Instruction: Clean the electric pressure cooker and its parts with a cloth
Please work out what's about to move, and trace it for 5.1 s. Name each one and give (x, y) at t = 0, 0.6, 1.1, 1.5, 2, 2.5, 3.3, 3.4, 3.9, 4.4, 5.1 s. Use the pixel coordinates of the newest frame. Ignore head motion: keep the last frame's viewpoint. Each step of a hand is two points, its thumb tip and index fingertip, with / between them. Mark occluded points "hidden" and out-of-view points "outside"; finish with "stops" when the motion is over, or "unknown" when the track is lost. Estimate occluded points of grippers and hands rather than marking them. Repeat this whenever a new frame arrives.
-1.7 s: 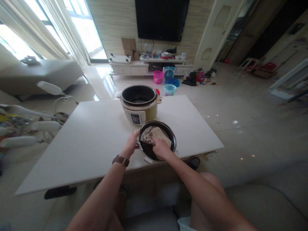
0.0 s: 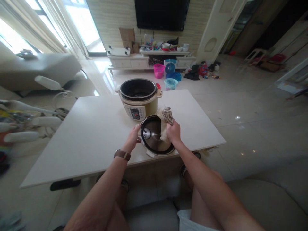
beige patterned cloth: (165, 122) (160, 129) (160, 128) (159, 130) (156, 129) (161, 131) (161, 126) (161, 126) (158, 127) (148, 126) (155, 128)
left hand: (140, 124)/(143, 126) (140, 124)/(142, 128) (140, 123)/(143, 128) (140, 123)/(142, 128) (140, 125)/(143, 127) (141, 124)/(143, 127) (138, 129)/(138, 131) (137, 129)/(137, 130) (138, 123)/(137, 123) (144, 125)/(145, 123) (152, 134)/(157, 124)
right hand: (167, 123)/(165, 119) (162, 137)/(157, 134) (162, 135)/(158, 132) (160, 131)/(156, 128) (154, 137)/(148, 133) (159, 138)/(156, 136) (165, 122)/(163, 121) (165, 122)/(162, 121) (162, 122)/(158, 122) (166, 119)/(167, 118) (171, 126)/(169, 124)

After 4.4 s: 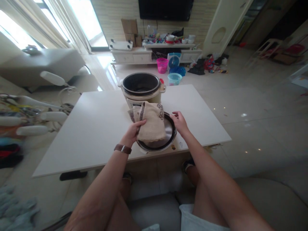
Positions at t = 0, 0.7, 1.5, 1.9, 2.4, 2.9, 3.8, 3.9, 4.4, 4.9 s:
beige patterned cloth: (151, 121) (158, 124) (152, 135) (154, 122) (160, 127) (152, 118) (158, 130) (158, 132) (150, 134) (157, 125)
left hand: (147, 121)/(148, 119) (155, 130)/(160, 120) (144, 136)/(152, 133) (144, 130)/(151, 117) (158, 136)/(163, 134) (147, 129)/(154, 116) (151, 137)/(163, 132) (150, 138)/(162, 135) (143, 137)/(149, 135) (152, 129)/(157, 124)
right hand: (170, 115)/(171, 114) (174, 122)/(172, 120) stops

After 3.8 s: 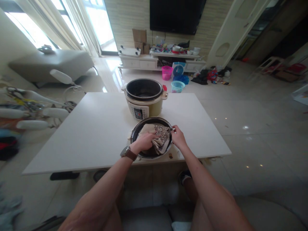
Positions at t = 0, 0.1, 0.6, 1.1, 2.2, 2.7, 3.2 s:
beige patterned cloth: (156, 136) (157, 138) (148, 140) (156, 131) (157, 132) (154, 134) hidden
left hand: (149, 143)/(162, 139) (148, 144)/(160, 142) (141, 142)/(147, 140) (151, 135)/(157, 130) (151, 139)/(160, 131) (146, 137)/(152, 134) unknown

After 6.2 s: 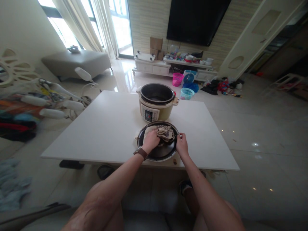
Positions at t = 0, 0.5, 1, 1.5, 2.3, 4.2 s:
beige patterned cloth: (162, 133) (159, 133) (157, 132) (159, 138) (161, 135) (167, 137)
right hand: (178, 134)/(178, 134) (179, 134)/(178, 135) (179, 134)/(178, 133) (179, 134)/(178, 134) (179, 135)/(178, 135) (175, 133)/(170, 133)

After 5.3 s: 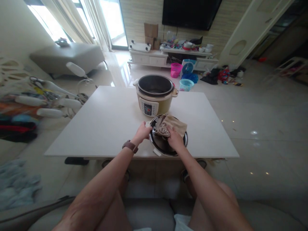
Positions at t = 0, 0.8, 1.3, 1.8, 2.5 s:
beige patterned cloth: (170, 126) (170, 128) (174, 125) (167, 129) (177, 126)
left hand: (154, 128)/(150, 125) (154, 121)/(153, 124) (155, 122)/(155, 125) (153, 123)/(154, 126) (152, 124)/(152, 125)
right hand: (170, 136)/(166, 126) (174, 140)/(169, 133) (173, 125)/(171, 125) (166, 129)/(164, 127) (177, 127)/(176, 125)

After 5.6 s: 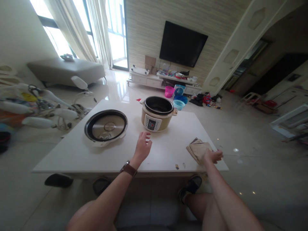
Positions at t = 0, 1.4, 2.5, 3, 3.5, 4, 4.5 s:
beige patterned cloth: (199, 150) (199, 150) (199, 150) (199, 150) (189, 145) (174, 138) (173, 134)
golden inner pot with black lining: (159, 106) (157, 103) (174, 158) (166, 152) (166, 152) (161, 149) (160, 149)
left hand: (149, 142)/(151, 137) (151, 141)/(153, 138) (166, 140)/(156, 148) (163, 135)/(152, 143) (164, 135)/(152, 143) (162, 132)/(153, 142) (158, 131)/(149, 141)

